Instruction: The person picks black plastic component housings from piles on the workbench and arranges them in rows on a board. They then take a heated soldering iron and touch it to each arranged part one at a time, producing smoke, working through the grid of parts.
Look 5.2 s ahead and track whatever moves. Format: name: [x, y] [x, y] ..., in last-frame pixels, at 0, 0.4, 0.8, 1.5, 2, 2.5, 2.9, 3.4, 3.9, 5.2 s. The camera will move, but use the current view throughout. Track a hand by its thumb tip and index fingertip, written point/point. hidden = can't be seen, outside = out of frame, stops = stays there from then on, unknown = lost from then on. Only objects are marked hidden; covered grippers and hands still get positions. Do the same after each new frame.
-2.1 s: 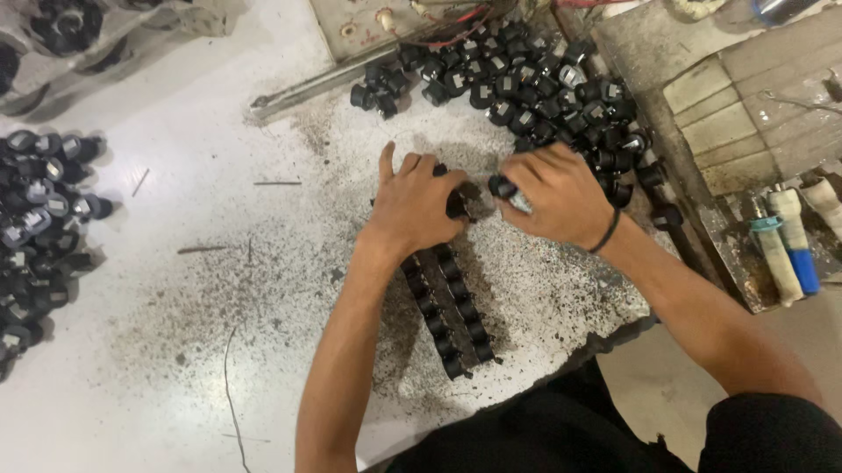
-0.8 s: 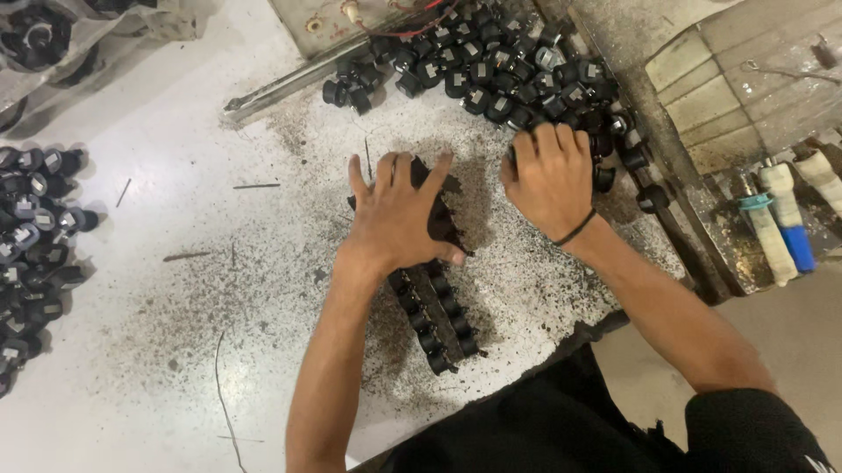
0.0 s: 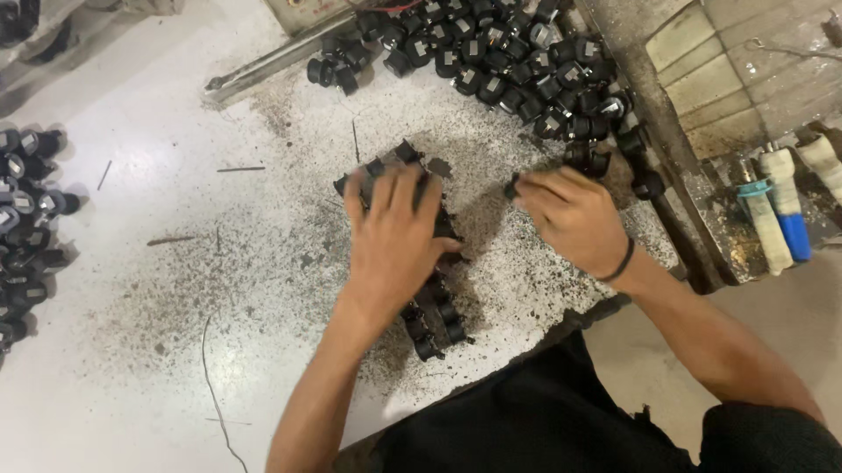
black plastic housing: [513, 188] [465, 279] hidden hidden hidden hidden hidden hidden hidden hidden
black plastic housing: hidden hidden hidden [568, 163] [486, 313] stops
black plastic housing: hidden hidden hidden hidden [594, 162] [538, 203] [437, 145] hidden hidden hidden
left hand: [460, 245]/[439, 172] [453, 261]/[454, 257] [463, 279]/[459, 274] [470, 303]/[469, 294] [471, 301]/[473, 294] [484, 328]/[487, 315] [421, 172]/[417, 154] [435, 143]/[441, 124] [448, 166]/[449, 130] [464, 182]/[465, 138]
right hand: [522, 201]/[519, 184] [479, 295]/[482, 281] [553, 153]/[554, 141] [562, 171]/[575, 150] [497, 330]/[502, 323] [534, 217]/[546, 176] [437, 148]/[451, 141] [476, 175]/[479, 165] [471, 102]/[486, 58] [503, 127]/[482, 113]

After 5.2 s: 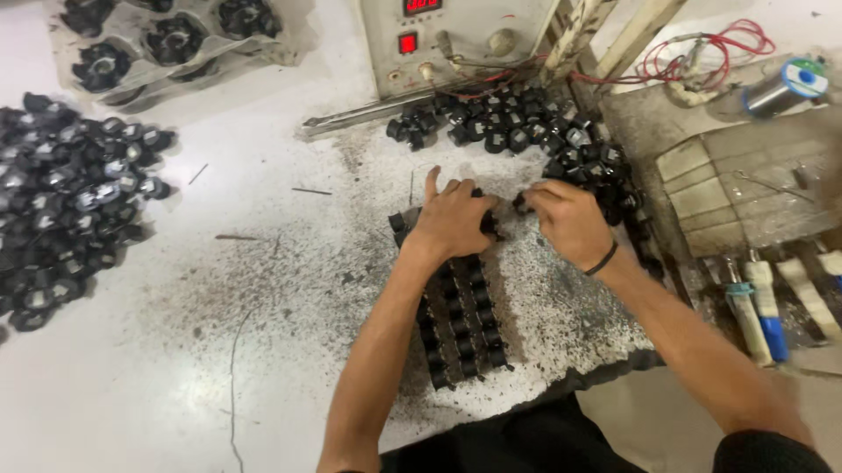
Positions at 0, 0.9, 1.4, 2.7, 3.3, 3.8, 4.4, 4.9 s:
black plastic housing: hidden hidden hidden [549, 272] [502, 308] hidden hidden hidden
black plastic housing: hidden hidden hidden hidden hidden [589, 245] [543, 341] [520, 352]
left hand: [489, 242]/[496, 206] [480, 246]/[485, 205] [486, 268]/[486, 203] [501, 293]/[497, 279] [488, 300]/[495, 295] [500, 321]/[502, 316] [509, 343]/[513, 332] [501, 342]/[506, 336]
right hand: [532, 201]/[517, 187] [500, 259]/[503, 254] [501, 292]/[507, 283] [567, 295]/[537, 270] [565, 202]/[550, 180] [524, 354]/[520, 341] [558, 367]/[545, 341] [522, 362]/[531, 356]

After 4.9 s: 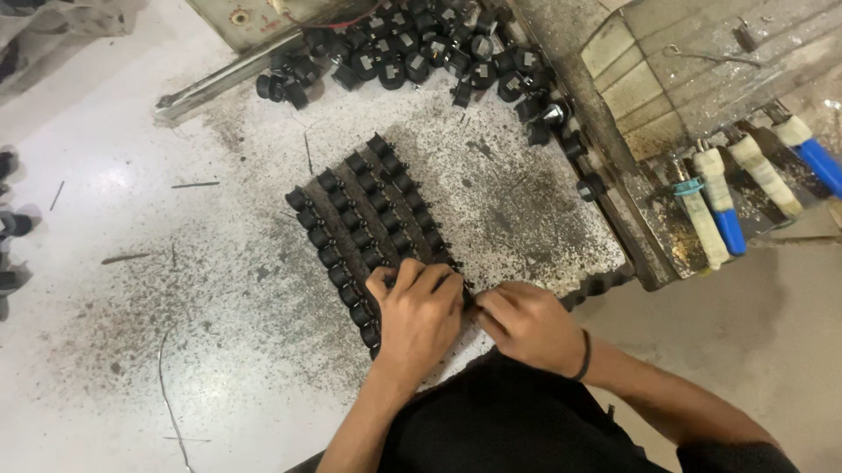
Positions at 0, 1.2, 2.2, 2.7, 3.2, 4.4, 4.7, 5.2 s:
black plastic housing: hidden hidden hidden hidden hidden hidden [507, 163] [492, 211]
left hand: [451, 296]/[455, 290] [397, 153]/[396, 137] [419, 140]/[411, 122] [431, 162]/[436, 131] [443, 186]/[442, 138] [456, 205]/[439, 116] [458, 223]/[446, 124] [454, 223]/[438, 122]
right hand: [480, 310]/[487, 303] [475, 169]/[473, 165] [455, 88]/[467, 43] [449, 174]/[458, 165] [460, 213]/[468, 203] [527, 165]/[511, 139] [525, 174]/[516, 152] [504, 217]/[496, 205]

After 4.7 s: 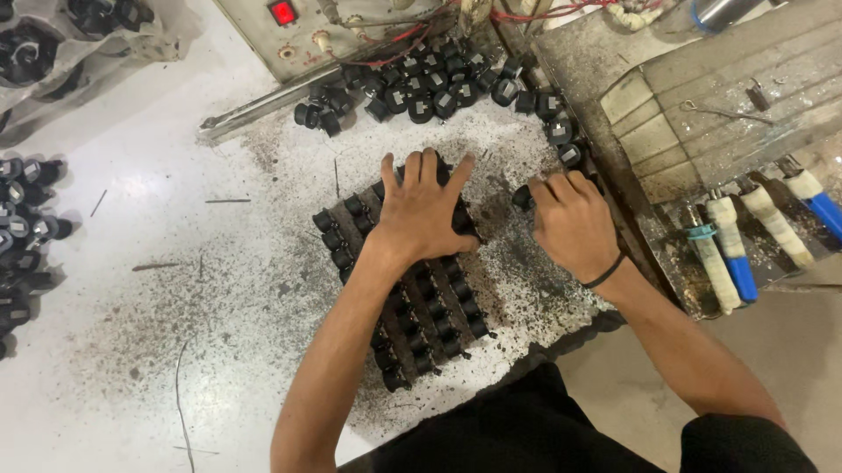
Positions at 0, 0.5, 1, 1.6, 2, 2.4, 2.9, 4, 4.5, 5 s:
thin solder wire: [178, 401] [178, 401] [178, 401] [178, 401] [178, 401] [178, 401] [178, 401] [178, 401] [335, 395] [493, 390]
black plastic housing: [524, 197] [507, 242] hidden hidden hidden hidden hidden hidden hidden hidden
black plastic housing: hidden [565, 211] [564, 212] [492, 280] hidden hidden hidden hidden hidden hidden
black plastic housing: hidden hidden hidden hidden [536, 270] [494, 296] hidden hidden hidden hidden
black plastic housing: hidden hidden hidden [570, 154] [570, 154] [570, 154] [558, 220] [506, 314] stops
left hand: [473, 251]/[467, 157] [469, 252]/[460, 154] [471, 251]/[458, 156] [474, 266]/[478, 263] [480, 290]/[483, 280] [478, 289]/[486, 276] [496, 309]/[496, 303] [394, 180]/[383, 153] [186, 365]/[183, 357] [394, 371]/[397, 359]
right hand: [541, 208]/[533, 187] [519, 249]/[512, 236] [548, 220]/[566, 197] [499, 276]/[510, 266] [531, 285]/[541, 265] [526, 226]/[524, 223] [554, 232]/[557, 207] [569, 320]/[575, 315] [649, 248]/[651, 244] [787, 194]/[819, 187]

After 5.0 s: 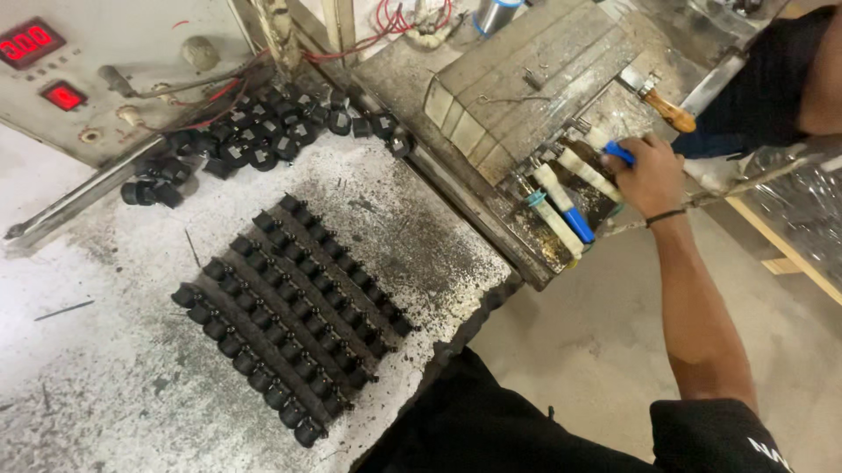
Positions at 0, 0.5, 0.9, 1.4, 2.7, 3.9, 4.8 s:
blue-handled soldering iron with taped grip: [556, 194] [556, 194] [556, 194] [556, 194] [581, 323] [587, 343] [578, 321]
second blue-handled soldering iron: [605, 145] [590, 294] [634, 158] [605, 138] [605, 138] hidden hidden
thin solder wire: [422, 388] [534, 343] [500, 354] hidden hidden hidden hidden
left hand: [311, 425]/[310, 411] [517, 346]/[525, 342] [489, 360]/[493, 354] [480, 369]/[483, 362] [393, 356]/[402, 328] [399, 361]/[394, 328] [380, 341]/[371, 310]
right hand: [599, 150]/[617, 138] [590, 299]/[618, 293] [643, 180]/[657, 171] [579, 177]/[593, 161] [558, 323]/[544, 299] [564, 349]/[552, 334] [541, 322]/[538, 294]

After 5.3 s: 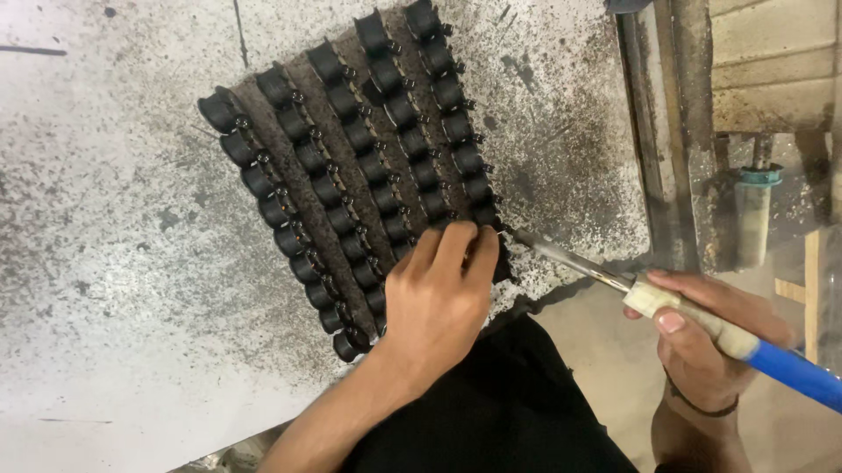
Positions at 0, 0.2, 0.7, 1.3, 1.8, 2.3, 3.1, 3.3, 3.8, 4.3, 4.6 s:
blue-handled soldering iron with taped grip: [697, 322] [692, 341] [704, 290] [671, 319] [686, 261] [690, 260] [656, 288] [733, 240] [692, 225] [698, 226] [684, 198]
thin solder wire: hidden hidden hidden hidden [341, 375] [348, 376] [354, 359] [356, 355] [360, 345] [340, 339] [325, 334]
left hand: [462, 279]/[480, 238] [472, 277]/[485, 244] [415, 353]/[408, 304] [466, 237]/[479, 218] [430, 183]/[461, 146] [453, 204]/[469, 181] [461, 212]/[478, 179] [453, 197]/[485, 156] [438, 179]/[457, 156] [437, 185]/[463, 156] [420, 122]/[446, 88]
right hand: [665, 310]/[661, 280] [630, 315]/[644, 277] [670, 270]/[666, 247] [618, 300]/[620, 276] [659, 249]/[650, 220] [651, 244]/[652, 213] [606, 262]/[623, 218] [658, 224]/[654, 192] [653, 206]/[645, 182] [643, 202]/[645, 170] [655, 181]/[643, 158]

